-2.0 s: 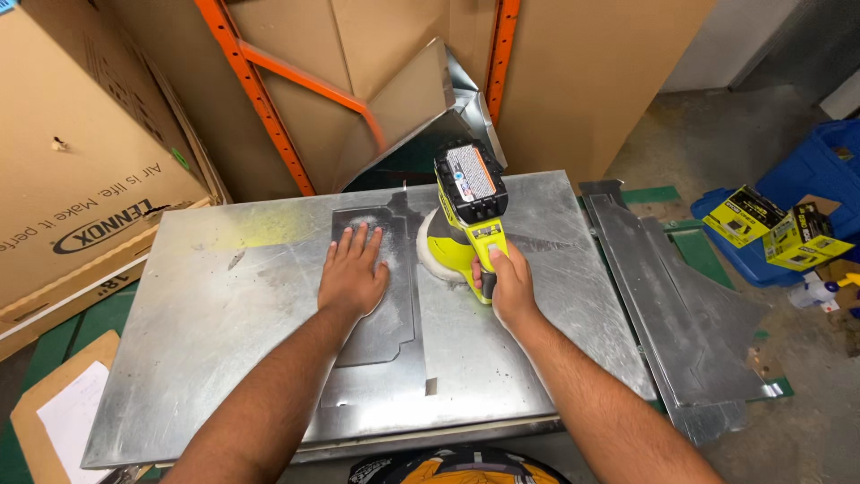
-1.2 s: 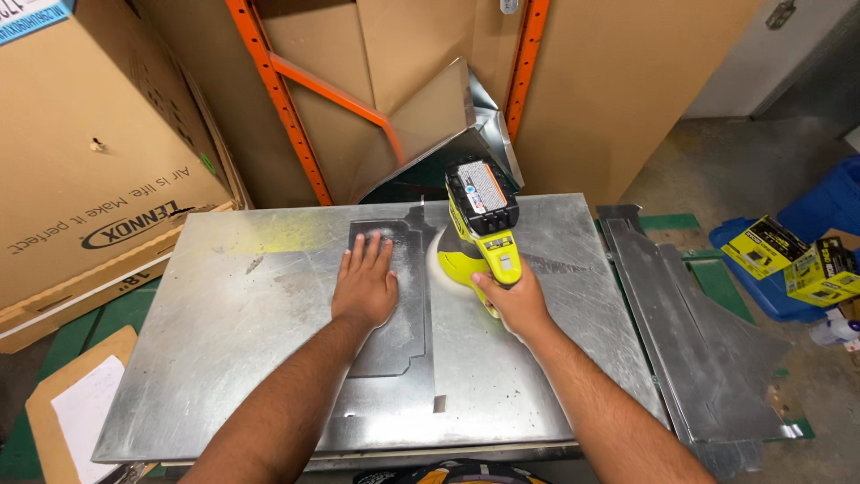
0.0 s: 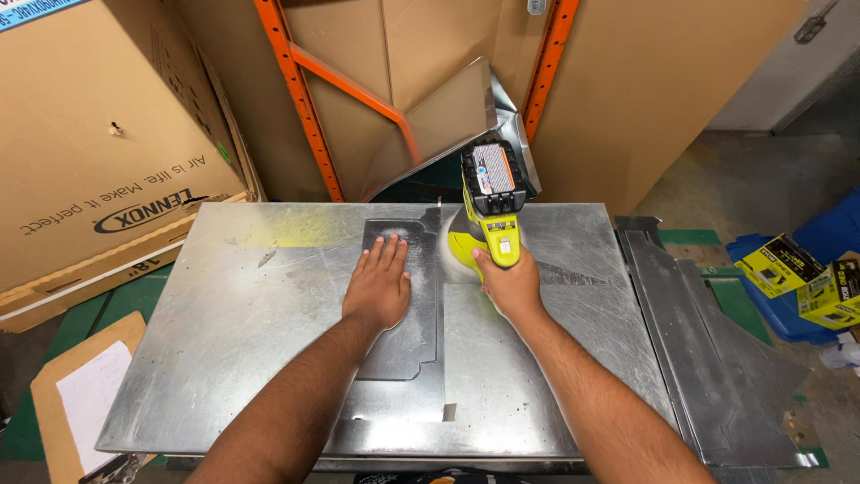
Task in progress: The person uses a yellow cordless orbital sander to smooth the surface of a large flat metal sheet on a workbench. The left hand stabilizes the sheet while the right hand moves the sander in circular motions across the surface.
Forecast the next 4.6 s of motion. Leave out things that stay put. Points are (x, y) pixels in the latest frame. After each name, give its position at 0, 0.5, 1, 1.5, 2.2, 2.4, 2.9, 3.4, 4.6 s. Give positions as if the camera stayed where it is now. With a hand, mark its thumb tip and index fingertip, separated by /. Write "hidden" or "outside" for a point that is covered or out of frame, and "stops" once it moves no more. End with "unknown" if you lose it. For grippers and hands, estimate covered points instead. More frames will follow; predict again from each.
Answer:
yellow cordless orbital sander: (486, 215) (470, 219) (499, 238) (482, 198) (478, 234) (491, 245) (517, 231) (481, 233) (480, 247)
right hand: (473, 250)/(487, 261) (457, 260)/(471, 269) (486, 275)/(498, 289) (468, 235)/(480, 244) (469, 271)/(479, 282) (483, 283)/(492, 296) (503, 260)/(509, 273) (470, 269)/(478, 282) (467, 285)/(474, 297)

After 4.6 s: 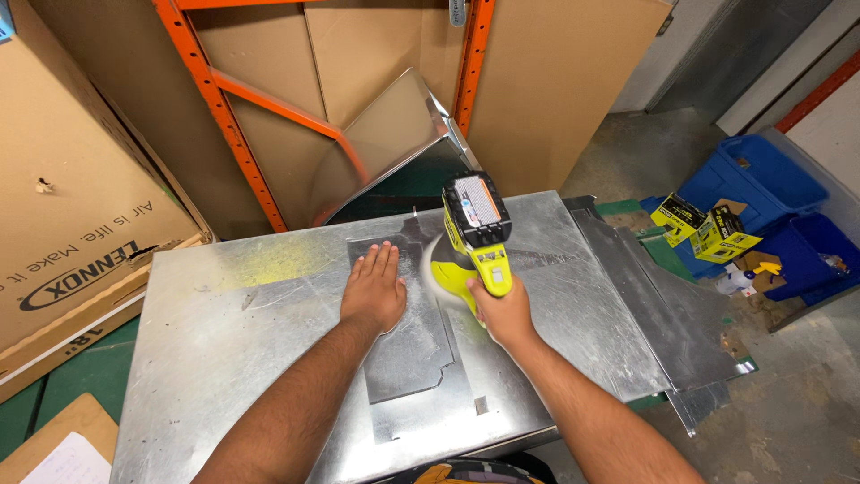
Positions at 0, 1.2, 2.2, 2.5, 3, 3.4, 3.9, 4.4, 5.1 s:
yellow cordless orbital sander: (474, 246) (471, 227) (518, 219) (483, 221) (503, 253) (535, 226) (484, 220) (503, 255) (498, 211)
right hand: (468, 283)/(477, 293) (466, 264)/(473, 271) (509, 250)/(513, 259) (478, 257)/(481, 265) (499, 290)/(506, 300) (526, 256)/(531, 266) (481, 253)/(486, 262) (497, 291)/(505, 300) (493, 242)/(497, 251)

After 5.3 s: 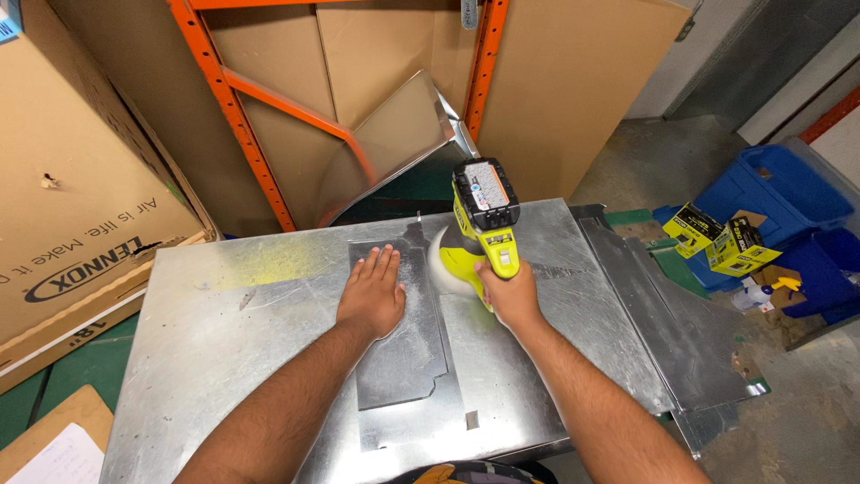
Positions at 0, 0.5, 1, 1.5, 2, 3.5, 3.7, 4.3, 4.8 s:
yellow cordless orbital sander: (480, 231) (522, 259) (526, 224) (487, 249) (522, 254) (524, 244) (521, 226) (478, 256) (537, 246)
right hand: (478, 267)/(483, 275) (516, 296)/(523, 305) (518, 252)/(521, 261) (484, 286)/(490, 296) (517, 288)/(523, 297) (518, 278)/(523, 290) (513, 256)/(518, 265) (476, 293)/(484, 301) (531, 280)/(532, 292)

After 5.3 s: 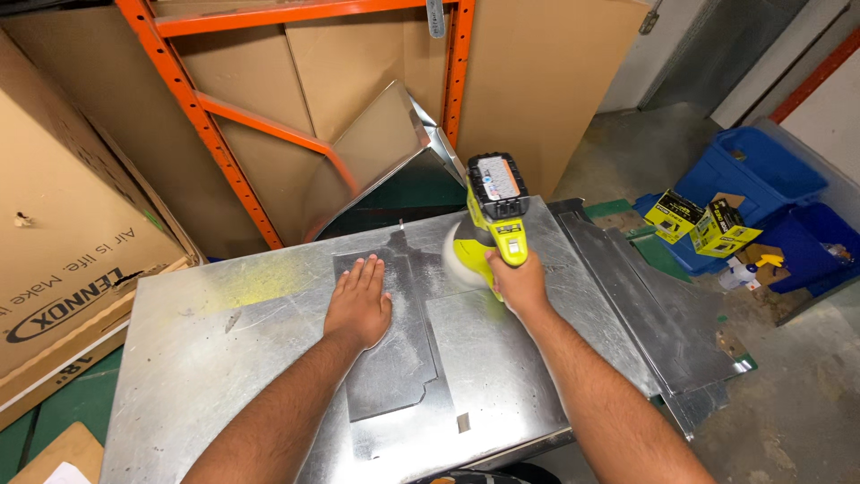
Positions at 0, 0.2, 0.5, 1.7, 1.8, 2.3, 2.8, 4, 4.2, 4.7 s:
yellow cordless orbital sander: (490, 222) (477, 232) (497, 268) (514, 265) (524, 267) (554, 239) (546, 239) (547, 231) (522, 232) (527, 257)
right hand: (488, 254)/(493, 262) (475, 266)/(481, 275) (496, 302)/(504, 313) (513, 300)/(520, 310) (521, 303)/(529, 313) (549, 270)/(553, 278) (542, 271)/(546, 277) (539, 264)/(543, 271) (515, 267)/(520, 273) (519, 293)/(526, 303)

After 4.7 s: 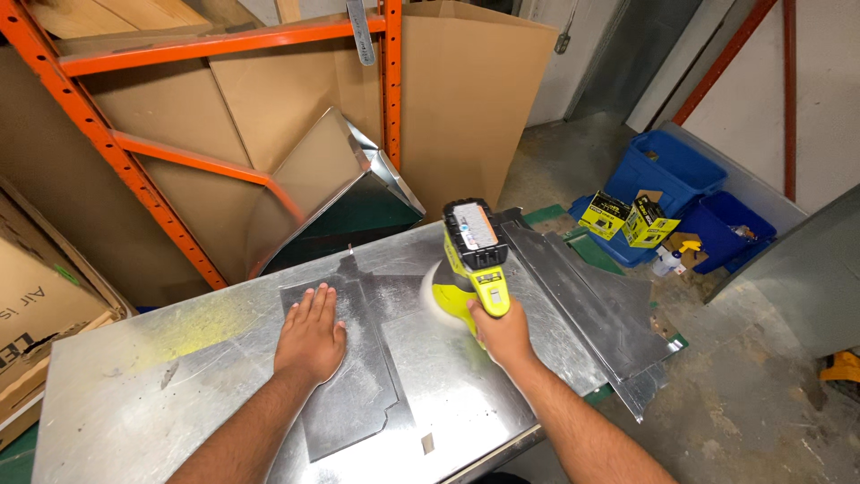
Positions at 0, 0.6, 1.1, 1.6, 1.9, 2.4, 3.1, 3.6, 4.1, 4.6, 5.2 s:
yellow cordless orbital sander: (470, 269) (486, 241) (428, 255) (480, 259) (509, 251) (468, 250) (465, 269) (465, 244) (417, 264) (451, 272) (425, 245)
right hand: (467, 304)/(475, 313) (483, 271)/(488, 279) (429, 291)/(430, 287) (480, 295)/(481, 293) (506, 285)/(509, 293) (469, 285)/(470, 288) (470, 305)/(470, 311) (467, 276)/(468, 284) (420, 300)/(428, 309) (456, 305)/(464, 314) (432, 279)/(441, 281)

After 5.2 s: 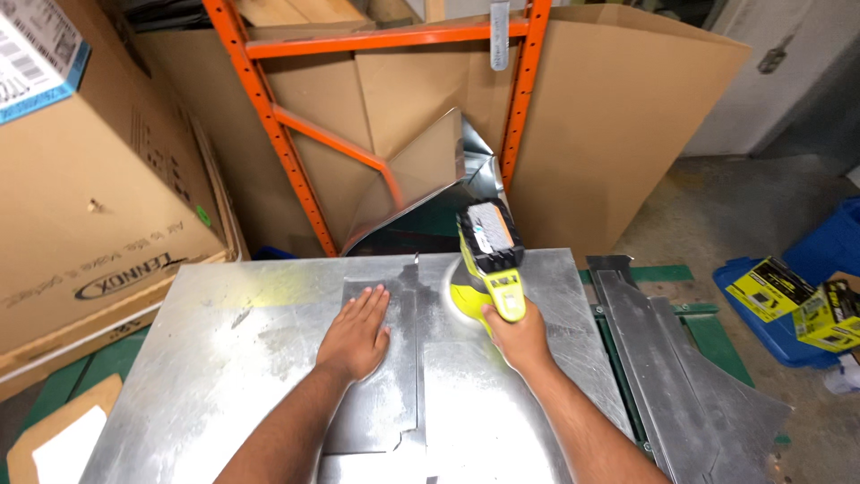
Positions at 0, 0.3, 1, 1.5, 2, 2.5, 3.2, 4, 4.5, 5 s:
yellow cordless orbital sander: (486, 273) (443, 271) (478, 278) (443, 257) (436, 275) (469, 290) (433, 256) (462, 295) (444, 261) (429, 272)
left hand: (388, 331)/(387, 296) (376, 326)/(368, 294) (372, 323)/(363, 290) stops
right hand: (483, 311)/(493, 316) (438, 316)/(450, 316) (478, 316)/(487, 321) (443, 295)/(451, 300) (437, 316)/(445, 319) (473, 329)/(477, 332) (435, 294)/(444, 295) (466, 335)/(473, 336) (443, 300)/(452, 307) (433, 311)/(441, 316)

